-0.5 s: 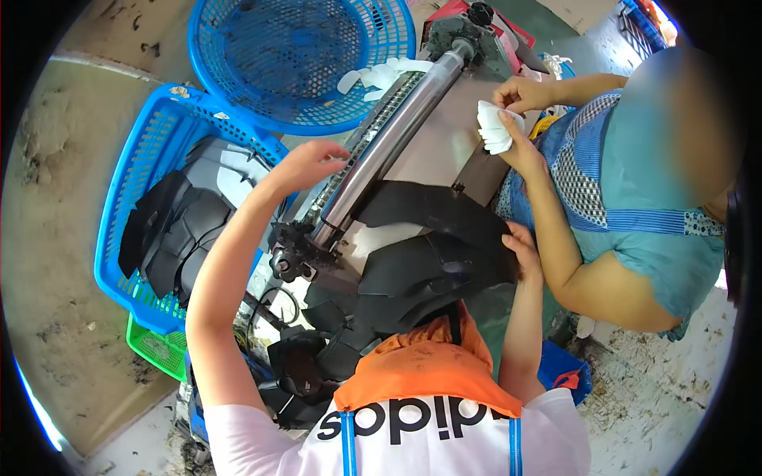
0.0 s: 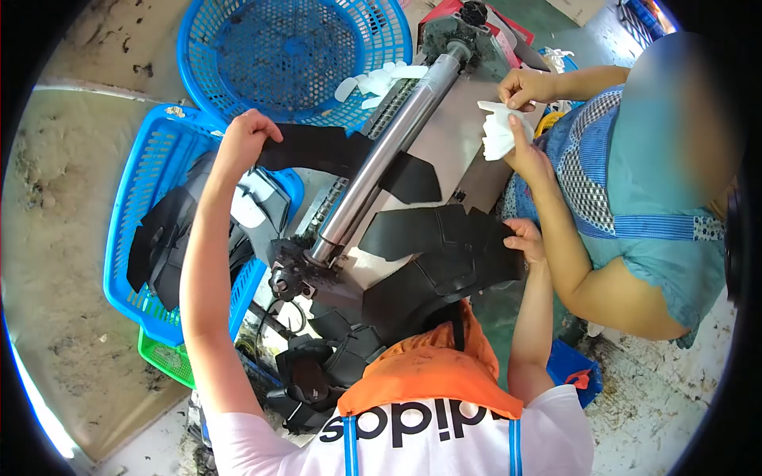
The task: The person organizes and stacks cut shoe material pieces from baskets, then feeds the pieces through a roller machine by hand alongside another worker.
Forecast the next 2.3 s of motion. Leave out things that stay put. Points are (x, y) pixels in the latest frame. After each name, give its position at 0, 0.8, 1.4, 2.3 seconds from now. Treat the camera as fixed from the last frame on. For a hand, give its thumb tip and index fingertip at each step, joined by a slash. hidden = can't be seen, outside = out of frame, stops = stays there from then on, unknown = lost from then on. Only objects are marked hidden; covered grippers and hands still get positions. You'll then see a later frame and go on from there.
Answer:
stack of black shoe pieces: (441, 268) (444, 250) (438, 245) (440, 253)
curved black shoe piece: (345, 155) (311, 122) hidden hidden
curved black shoe piece: (431, 228) (344, 146) (268, 151) hidden
curved black shoe piece: hidden (424, 209) (289, 173) hidden
left hand: (267, 136)/(277, 138) (284, 154)/(290, 135) (234, 202)/(228, 206) (319, 160)/(329, 131)

